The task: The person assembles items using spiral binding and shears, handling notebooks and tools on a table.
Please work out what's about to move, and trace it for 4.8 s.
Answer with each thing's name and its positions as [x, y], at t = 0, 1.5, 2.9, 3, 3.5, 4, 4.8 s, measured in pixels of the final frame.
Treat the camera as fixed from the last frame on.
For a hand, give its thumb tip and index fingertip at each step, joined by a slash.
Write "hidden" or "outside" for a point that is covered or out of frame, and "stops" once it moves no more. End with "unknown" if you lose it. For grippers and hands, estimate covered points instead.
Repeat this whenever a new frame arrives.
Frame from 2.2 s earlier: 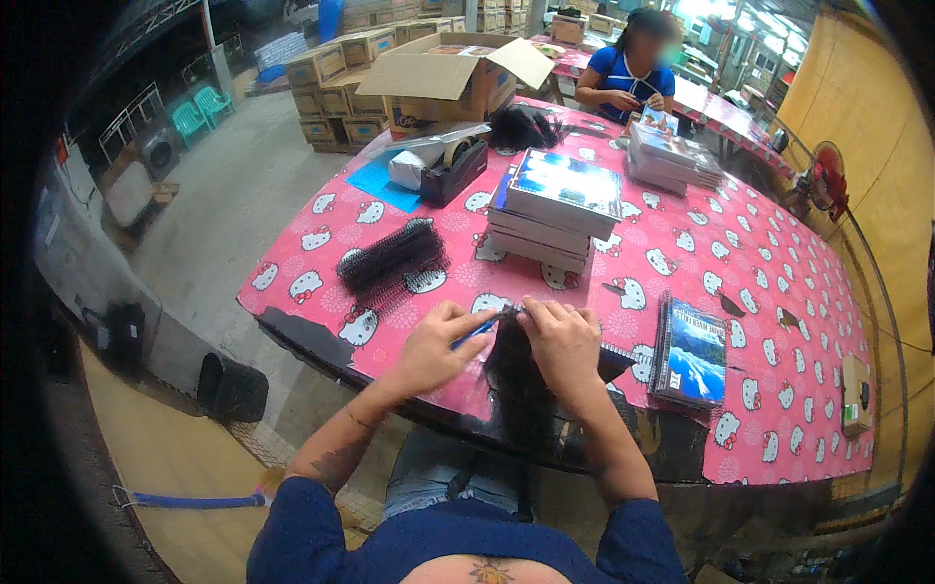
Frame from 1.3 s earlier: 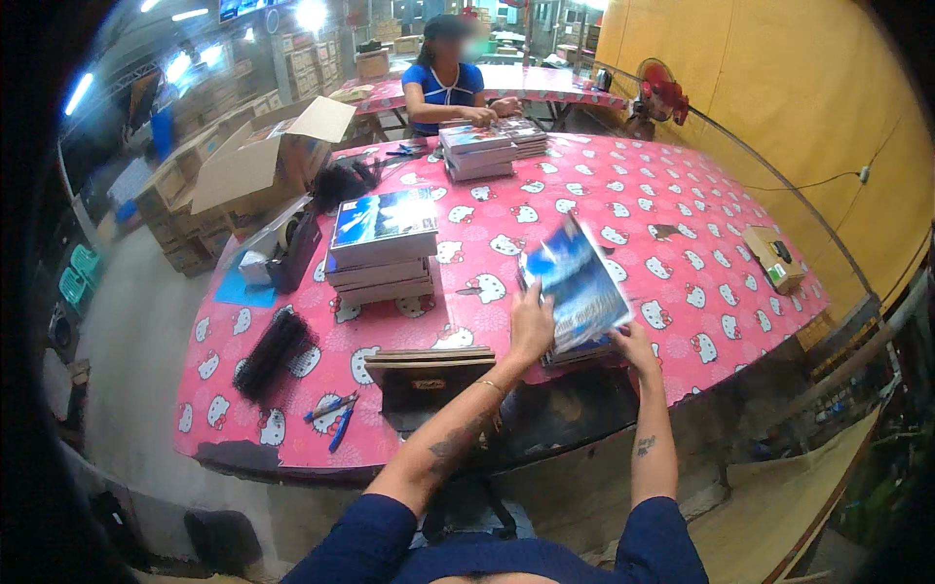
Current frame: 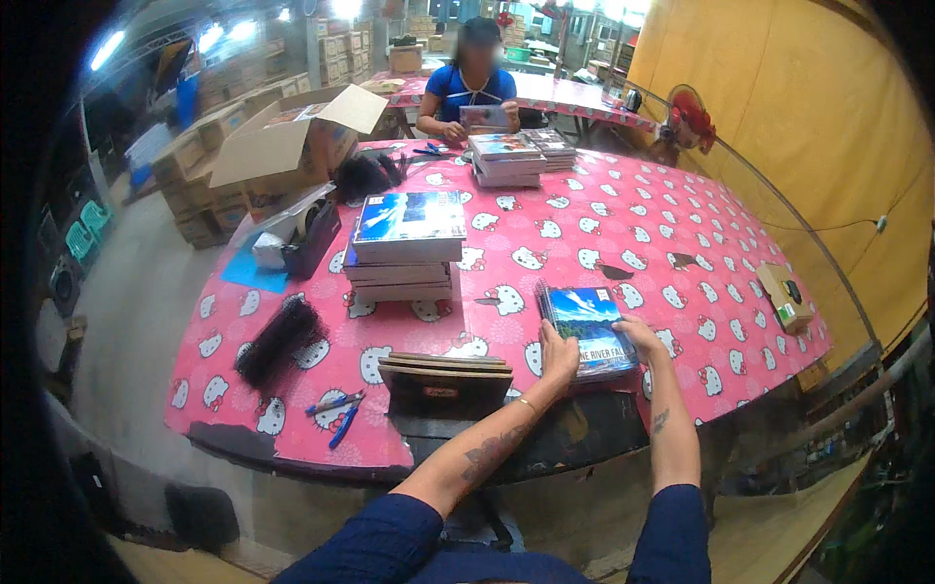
spiral notebook with blue waterfall cover: [411, 218] [458, 354] [469, 384] stops
black spiral binding coil: hidden hidden [298, 341] [314, 369] [336, 392] [339, 401] [341, 384]
left hand: [572, 335]/[539, 320] [442, 358]/[454, 337] [321, 345]/[314, 321] [345, 363]/[338, 337] [371, 387]/[368, 371] [387, 390]/[386, 380] [399, 388]/[396, 365]
right hand: [608, 326]/[603, 321] [477, 381]/[484, 352] [396, 388]/[393, 371] [395, 387]/[393, 371] [403, 383]/[405, 370] stops

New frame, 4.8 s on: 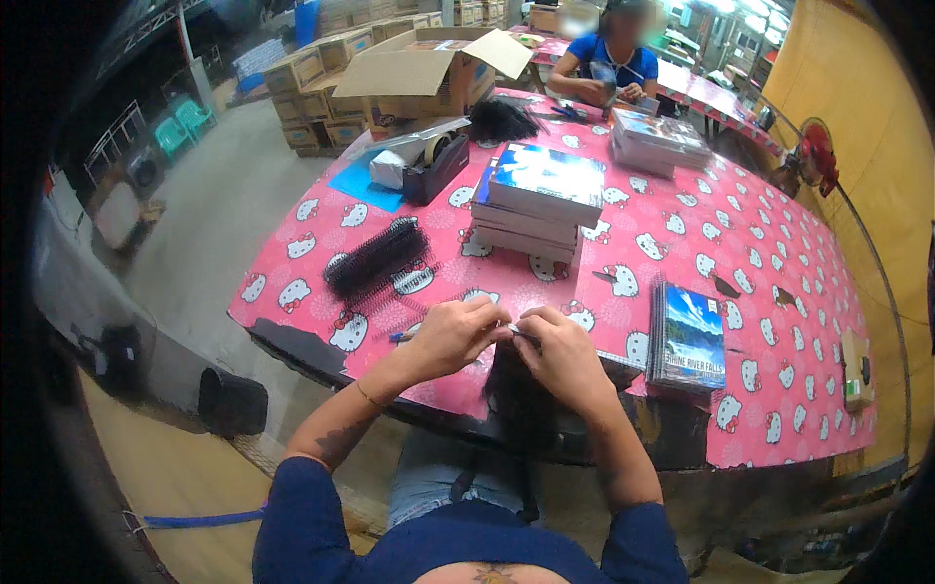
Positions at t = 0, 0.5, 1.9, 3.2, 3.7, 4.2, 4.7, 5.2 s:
spiral notebook with blue waterfall cover: [581, 355] [570, 353] [547, 351] [530, 361] [532, 359] [534, 351] [577, 390] [590, 367]
dark wooden binding stand: [538, 387] [538, 387] [538, 387] [538, 387] [538, 387] [538, 387] [560, 383] [552, 383]
black spiral binding coil: [446, 318] [473, 314] [498, 324] [517, 347] [534, 350] [546, 347] [586, 382] [591, 358]
left hand: [506, 339]/[509, 315] [508, 339]/[508, 317] [536, 389]/[529, 324] [545, 440]/[556, 383] [568, 431]/[577, 371] [580, 425]/[589, 363] [534, 383]/[554, 374] [434, 364]/[430, 335]
right hand: [518, 338]/[521, 325] [532, 342]/[533, 331] [555, 354]/[551, 329] [566, 385]/[564, 369] [570, 386]/[565, 367] [570, 389]/[565, 369] [526, 445]/[543, 426] [540, 346]/[548, 327]

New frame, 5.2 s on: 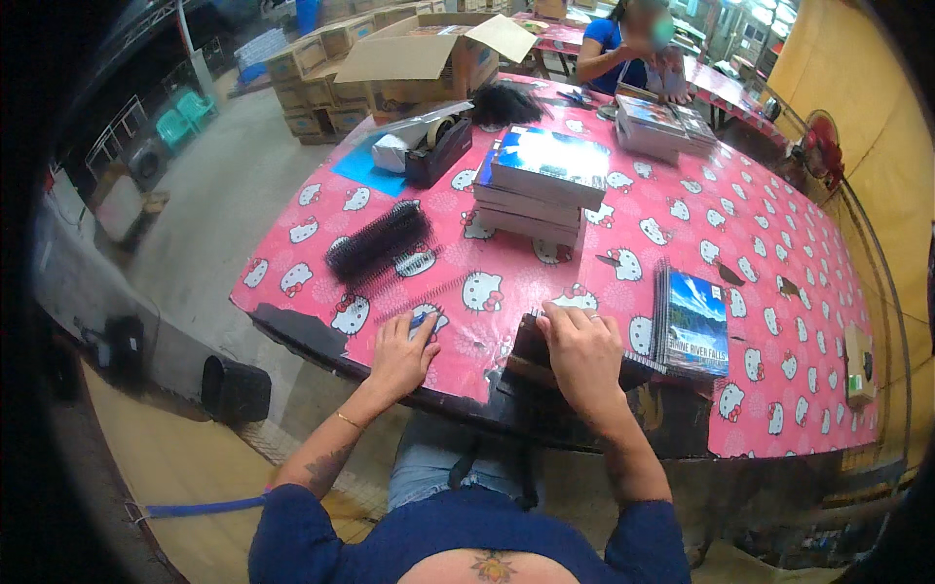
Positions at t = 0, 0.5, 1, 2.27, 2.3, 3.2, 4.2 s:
spiral notebook with blue waterfall cover: [592, 350] [594, 349] [596, 352] [695, 321] stops
notebook with blue waterfall cover: [552, 156] [552, 156] [552, 156] [549, 155] [551, 156] [631, 335] [609, 333]
blue-handled cutting pliers: [416, 327] [508, 349] [508, 333] [445, 344] stops
black spiral binding coil: [592, 339] [597, 340] [598, 341] [664, 312] stops
black spiral binding coil: [424, 296] [424, 296] [424, 296] [424, 296] [424, 296] [424, 296] [441, 267]
left hand: [435, 347]/[430, 318] [490, 339]/[516, 346] [493, 352]/[499, 328] [523, 184]/[536, 171] [525, 182]/[539, 169] [598, 319]/[626, 304] [452, 274]/[446, 260]
right hand: [541, 328]/[549, 310] [543, 325]/[550, 315] [557, 333]/[563, 313] [562, 353]/[579, 313] [565, 346]/[588, 302] [618, 371]/[636, 343] outside

